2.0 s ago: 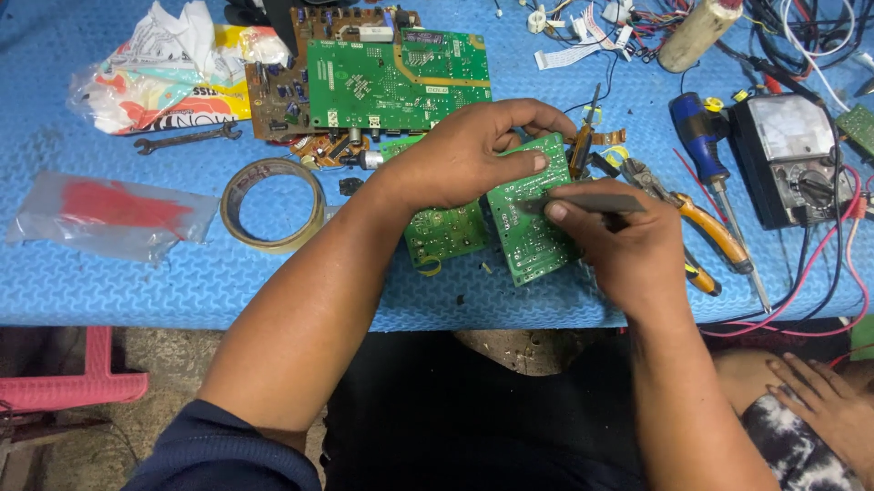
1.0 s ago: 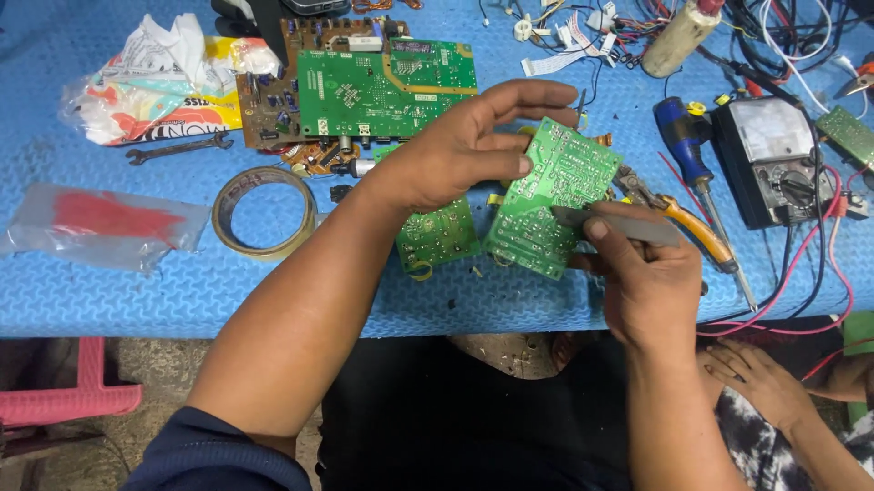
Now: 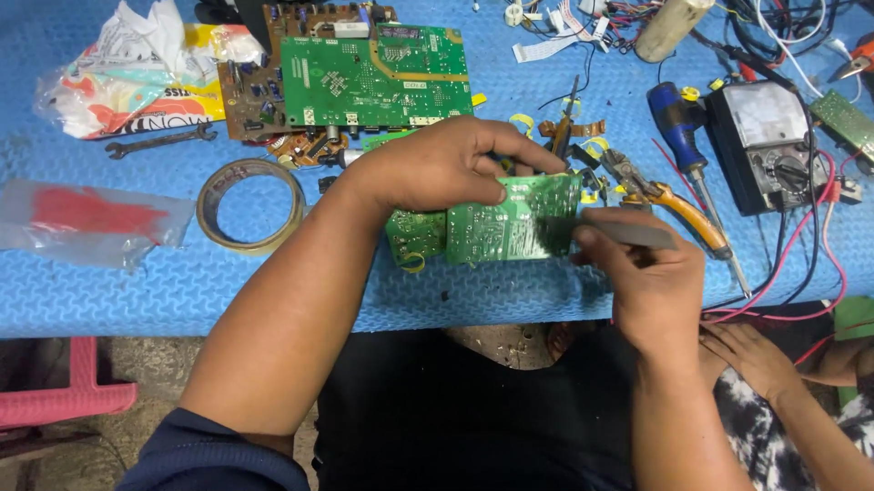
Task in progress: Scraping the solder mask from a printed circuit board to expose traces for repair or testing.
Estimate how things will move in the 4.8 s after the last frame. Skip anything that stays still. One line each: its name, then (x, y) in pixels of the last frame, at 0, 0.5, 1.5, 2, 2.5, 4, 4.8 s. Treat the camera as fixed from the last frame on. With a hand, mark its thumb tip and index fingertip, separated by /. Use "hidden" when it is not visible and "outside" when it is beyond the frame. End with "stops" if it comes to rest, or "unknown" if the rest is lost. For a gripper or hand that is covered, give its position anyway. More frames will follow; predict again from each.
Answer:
green circuit board: (513, 218) (517, 217) (516, 218) (515, 217) (511, 217) (519, 214) (522, 203)
flat metal scraper blade: (617, 233) (624, 188) (611, 160) (606, 165) (599, 222) (615, 253) (646, 214)
left hand: (500, 189)/(561, 162) (516, 185)/(552, 157) (516, 185)/(548, 166) (514, 185)/(548, 166) (514, 185)/(547, 166) (530, 194)/(551, 168) (522, 167)/(530, 146)
right hand: (578, 233)/(594, 210) (592, 195)/(597, 189) (577, 176)/(579, 170) (575, 180)/(575, 173) (582, 211)/(567, 202) (573, 238)/(583, 225) (617, 212)/(617, 194)

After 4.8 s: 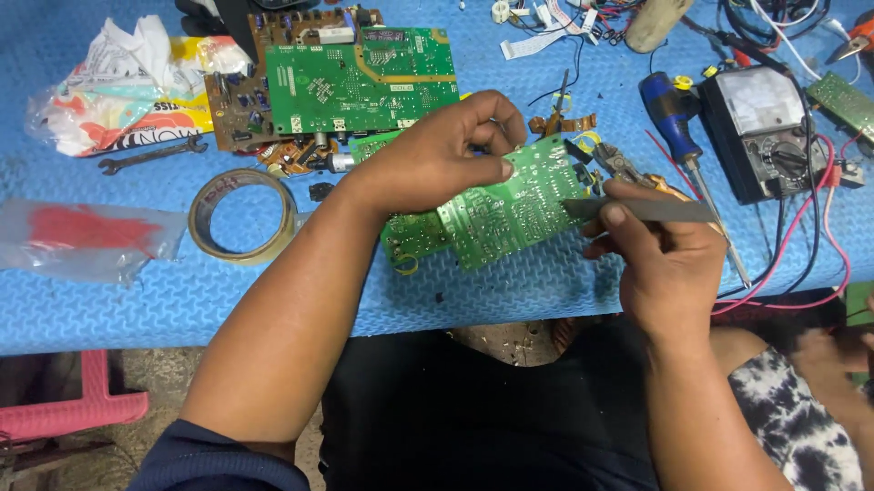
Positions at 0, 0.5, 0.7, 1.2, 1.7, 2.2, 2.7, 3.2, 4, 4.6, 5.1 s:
green circuit board: (512, 203) (496, 223) stops
flat metal scraper blade: (639, 210) (596, 210) (588, 214) (586, 224) (590, 230) (586, 236) (583, 246) (585, 244) (600, 227) (596, 216) (592, 246)
left hand: (511, 167)/(518, 146) (503, 188)/(536, 157) (508, 185)/(542, 159) (506, 191)/(543, 168) (511, 198)/(546, 169) (507, 281)/(475, 175) (506, 284)/(483, 191) (507, 287)/(481, 192) (500, 287)/(477, 192) stops
right hand: (610, 209)/(609, 190) (558, 217)/(566, 194) (549, 219)/(552, 198) (555, 223)/(550, 218) (550, 227)/(548, 218) (552, 232)/(548, 221) (553, 234)/(546, 229) (551, 241)/(550, 242) (568, 225)/(570, 216) (563, 224)/(563, 212) (552, 248)/(550, 236)

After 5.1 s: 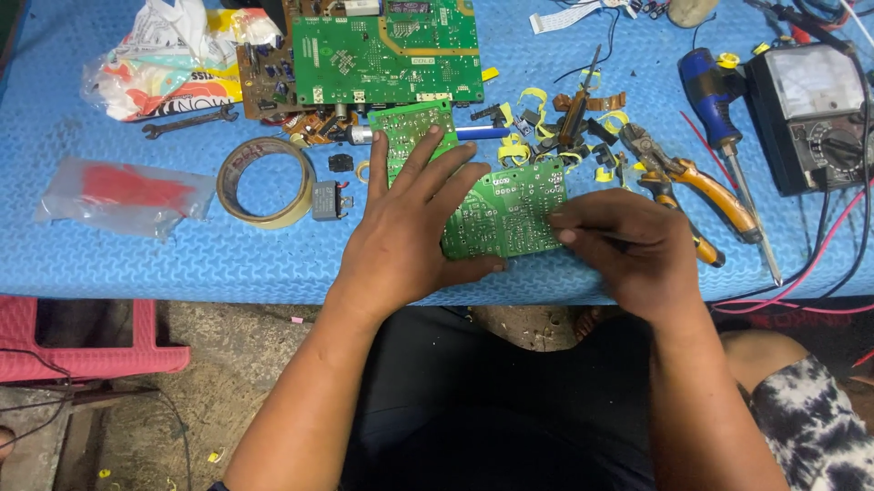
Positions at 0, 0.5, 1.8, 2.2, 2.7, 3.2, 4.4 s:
flat metal scraper blade: (601, 233) (598, 233) (590, 211) (599, 201) (610, 206) (593, 206) (585, 240)
right hand: (559, 233)/(558, 221) (558, 221)/(556, 208) (551, 226)/(558, 232) (559, 211)/(559, 210) (565, 221)/(569, 213) (555, 224)/(560, 209) (548, 228)/(551, 224)

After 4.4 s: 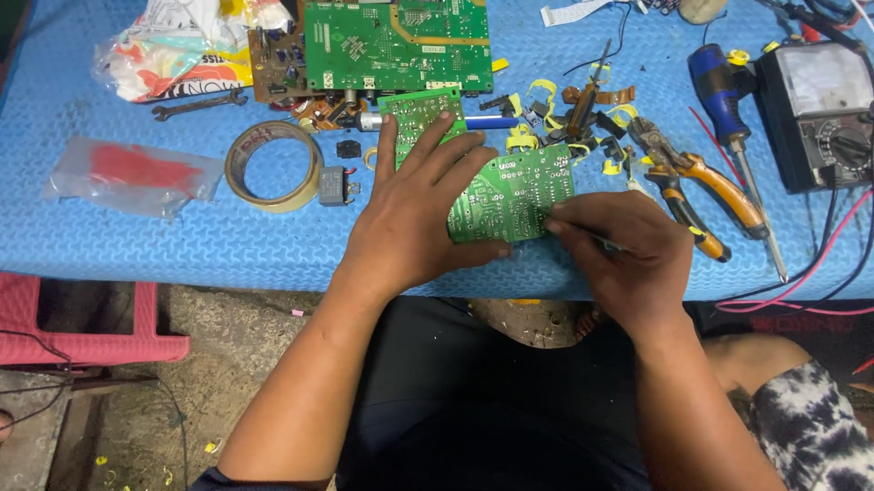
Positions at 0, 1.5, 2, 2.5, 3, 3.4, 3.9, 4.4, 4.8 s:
flat metal scraper blade: (590, 233) (608, 207) (603, 206) (604, 210) (615, 204) (589, 224) (611, 244) (625, 218) (578, 176)
right hand: (554, 221)/(557, 217) (570, 217)/(577, 203) (565, 212)/(570, 201) (566, 216)/(568, 210) (572, 207)/(573, 201) (556, 213)/(556, 205) (570, 237)/(566, 225) (583, 212)/(585, 200) (545, 189)/(552, 186)

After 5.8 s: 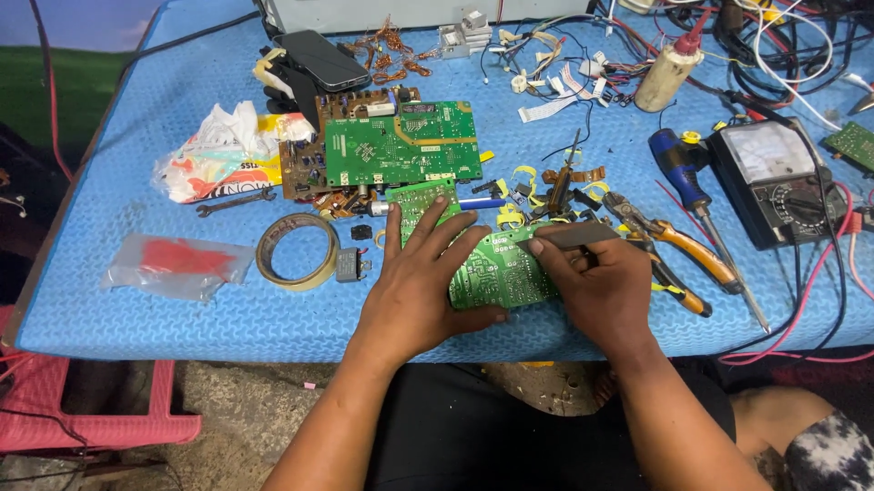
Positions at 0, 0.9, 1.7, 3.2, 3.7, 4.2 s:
green circuit board: (504, 267) (502, 268) (503, 268) (510, 263) (519, 236) (510, 249)
left hand: (505, 320)/(487, 234) (507, 321)/(488, 237) (506, 321)/(485, 236) (514, 312)/(497, 222) (510, 269)/(495, 195) (457, 258)/(488, 208)
right hand: (539, 246)/(543, 235) (535, 247)/(531, 244) (549, 240)/(549, 236) (546, 256)/(554, 263) unknown

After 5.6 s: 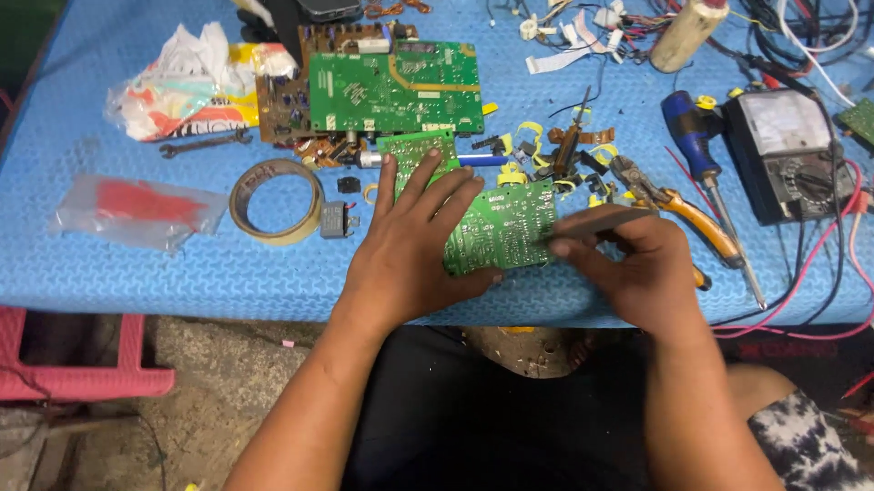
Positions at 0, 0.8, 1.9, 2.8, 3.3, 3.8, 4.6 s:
green circuit board: (501, 229) (505, 222) (467, 187) (461, 196) (482, 207) (580, 168) (579, 169)
flat metal scraper blade: (595, 226) (611, 213) (534, 242) stops
light green circuit board: (418, 164) (418, 164) (418, 164) (418, 164) (418, 164) (429, 186) (507, 203)
small amber-handled screwdriver: (567, 146) (567, 146) (567, 147) hidden hidden (650, 199) (647, 221)
left hand: (498, 274)/(482, 181) (504, 279)/(488, 184) (446, 215)/(410, 170) (452, 226)/(412, 178) (473, 234)/(441, 210) (406, 200)/(373, 158) (458, 196)/(455, 157)
right hand: (550, 247)/(557, 231) (585, 225)/(592, 213) (598, 177)/(573, 150) (610, 146)/(596, 126) (549, 243)/(557, 191) (599, 212)/(632, 169) (583, 224)/(605, 171)

